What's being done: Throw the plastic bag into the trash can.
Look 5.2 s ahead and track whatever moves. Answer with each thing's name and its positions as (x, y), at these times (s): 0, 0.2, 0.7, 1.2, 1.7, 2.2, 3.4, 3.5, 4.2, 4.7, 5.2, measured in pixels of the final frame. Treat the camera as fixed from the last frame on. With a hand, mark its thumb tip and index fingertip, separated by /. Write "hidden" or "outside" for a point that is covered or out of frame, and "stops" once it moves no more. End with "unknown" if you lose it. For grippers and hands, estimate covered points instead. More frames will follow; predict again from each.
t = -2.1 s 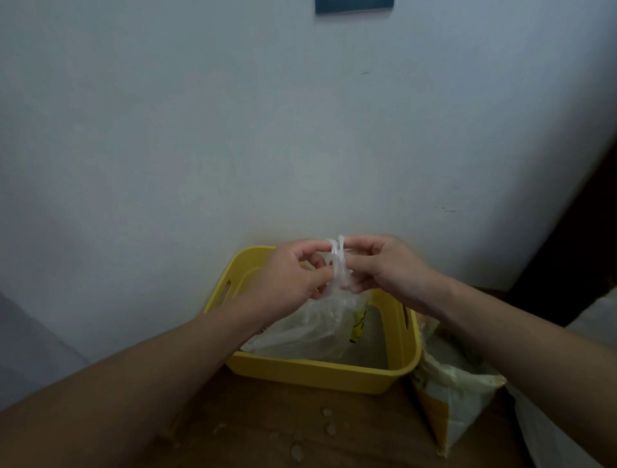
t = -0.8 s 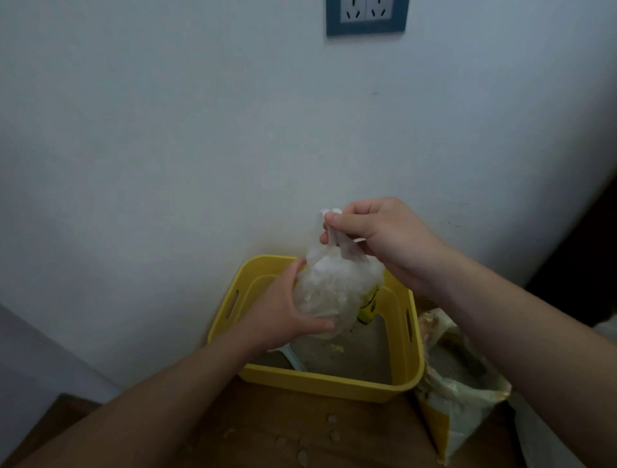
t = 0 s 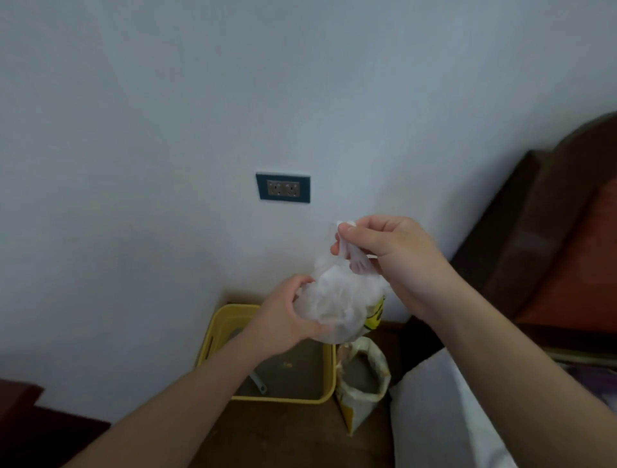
white plastic bag with yellow smiley print: (342, 297) (388, 250) outside hidden hidden hidden hidden hidden hidden hidden hidden
left hand: (340, 324)/(320, 282) (381, 287)/(354, 242) outside unknown
right hand: (339, 226)/(336, 247) (401, 110)/(391, 155) unknown

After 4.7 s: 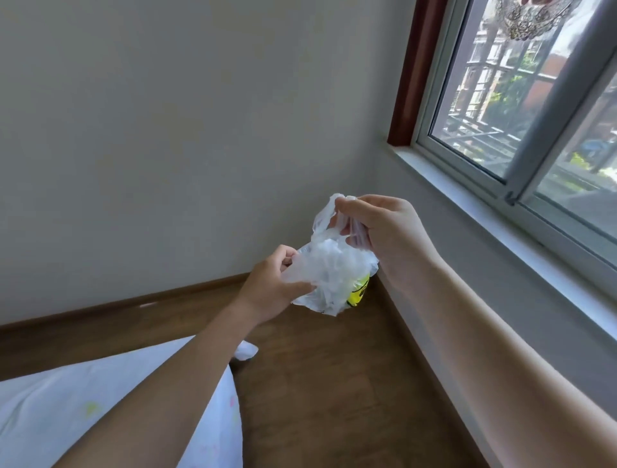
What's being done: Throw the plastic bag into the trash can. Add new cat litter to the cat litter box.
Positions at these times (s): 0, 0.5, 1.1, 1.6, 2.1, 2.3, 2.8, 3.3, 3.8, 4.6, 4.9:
white plastic bag with yellow smiley print: (332, 270) (338, 201) (361, 178) (361, 203) (357, 245) (355, 258) (350, 269) (350, 275) stops
left hand: (318, 282)/(303, 261) (325, 195)/(316, 184) (349, 166)/(347, 158) (353, 188)/(352, 182) (353, 232)/(351, 229) (352, 246)/(350, 245) (349, 257)/(349, 253) (353, 232)/(352, 229) (358, 187)/(359, 186) (357, 146)/(359, 146) (361, 139)/(364, 140)
right hand: (338, 198)/(337, 225) (338, 130)/(338, 147) (363, 119)/(364, 132) (365, 155)/(368, 165) (362, 211)/(362, 213) (361, 228)/(361, 230) (357, 245)/(356, 247) (362, 225)/(367, 228) (373, 188)/(379, 192) (391, 156)/(395, 161) (392, 157)/(399, 163)

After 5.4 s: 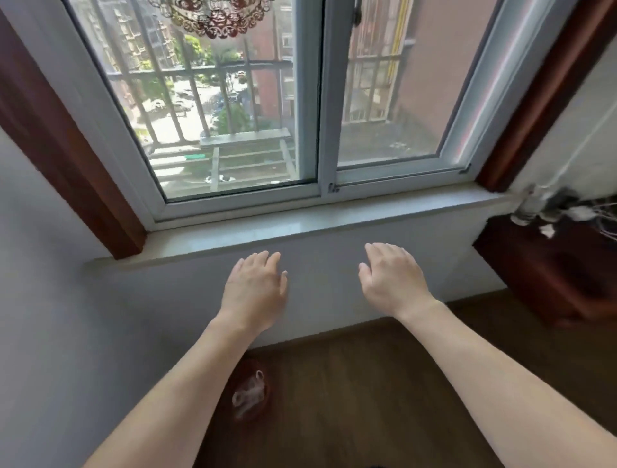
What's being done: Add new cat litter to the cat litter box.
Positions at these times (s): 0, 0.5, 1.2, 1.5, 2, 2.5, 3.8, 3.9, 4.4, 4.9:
left hand: (283, 269)/(276, 251) (507, 287)/(493, 278) outside outside outside outside outside outside outside outside
right hand: (364, 264)/(369, 266) outside outside outside outside outside outside outside outside outside

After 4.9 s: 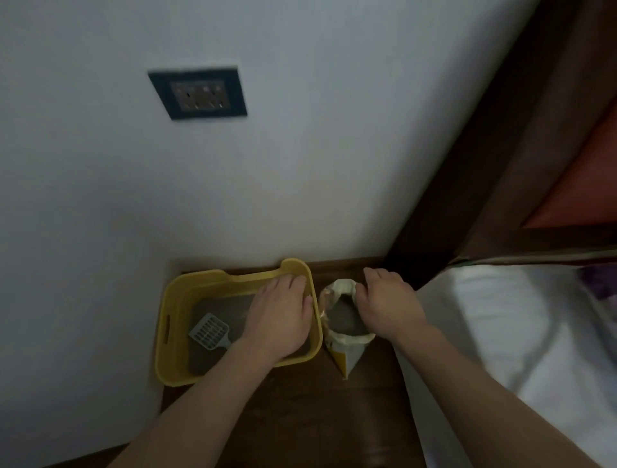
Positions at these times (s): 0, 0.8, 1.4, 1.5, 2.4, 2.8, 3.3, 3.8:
open cream and orange cat litter bag: (345, 326) (345, 326) (345, 326) (350, 327) (361, 309) (353, 302) (339, 303) (333, 305)
left hand: (313, 292)/(309, 276) (346, 327)/(344, 308) (344, 341)/(343, 337) (341, 340)/(340, 338) (353, 324)/(354, 325) (334, 320)/(339, 319) (305, 318)/(313, 321) (315, 342)/(313, 323)
right hand: (358, 281)/(362, 281) (347, 284)/(351, 279) (344, 284)/(345, 277) (344, 284)/(345, 278) (365, 259)/(365, 261) (364, 253)/(363, 252) (347, 256)/(347, 260) (335, 262)/(335, 267)

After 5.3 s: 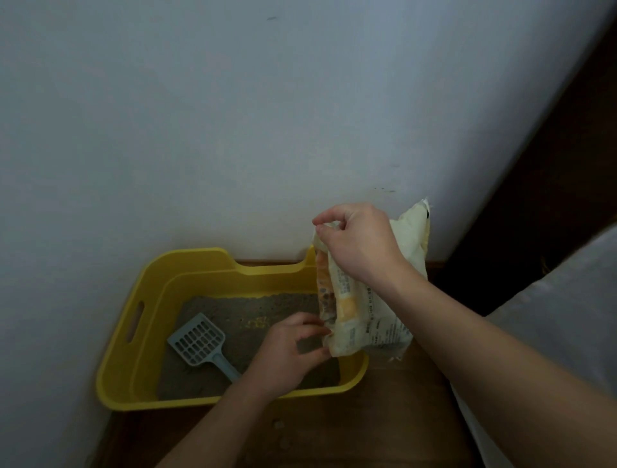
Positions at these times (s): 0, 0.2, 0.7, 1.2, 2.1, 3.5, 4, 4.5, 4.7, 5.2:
open cream and orange cat litter bag: (368, 294) (367, 294) (361, 296) (356, 298) (379, 294) (406, 272) (420, 273) (440, 290) (434, 298) (423, 327)
left hand: (336, 347)/(335, 326) (334, 346)/(334, 328) (331, 349)/(331, 330) (330, 351)/(327, 332) (344, 348)/(338, 330) (341, 300)/(352, 300) (357, 284)/(368, 285) (388, 284)/(401, 285) (396, 296)/(405, 297) (416, 329)/(418, 333)
right hand: (321, 220)/(312, 218) (318, 219)/(309, 217) (309, 224)/(299, 222) (297, 226)/(290, 224) (344, 216)/(337, 213) (387, 188)/(377, 184) (409, 178)/(400, 173) (445, 202)/(436, 202) (435, 218)/(427, 217) (407, 255)/(403, 258)

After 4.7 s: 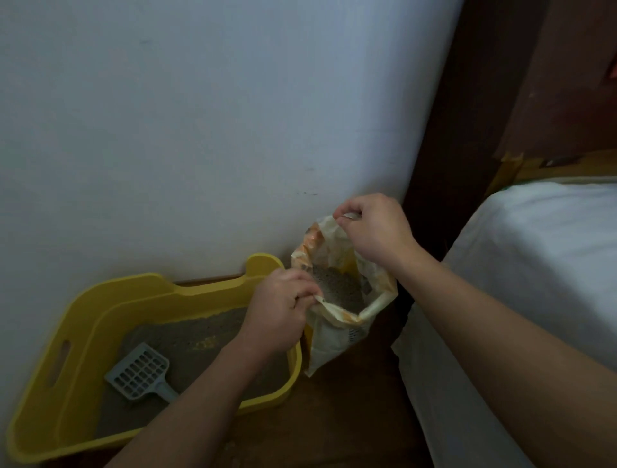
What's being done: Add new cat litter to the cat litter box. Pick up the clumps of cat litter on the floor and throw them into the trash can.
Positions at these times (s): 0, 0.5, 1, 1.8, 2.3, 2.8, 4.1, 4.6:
open cream and orange cat litter bag: (341, 292) (345, 322) (344, 337) (345, 336) (342, 335) (335, 336) stops
left hand: (314, 295)/(322, 295) (341, 325)/(345, 328) (345, 347)/(348, 348) (346, 350)/(349, 344) (349, 353)/(349, 330) (338, 318)/(333, 294) (49, 380)/(50, 340) (71, 464)/(76, 416)
right hand: (340, 216)/(334, 215) (331, 254)/(327, 257) (331, 273)/(326, 278) (334, 274)/(331, 267) (335, 271)/(334, 262) (332, 253)/(331, 242) (91, 365)/(99, 326) (109, 450)/(108, 404)

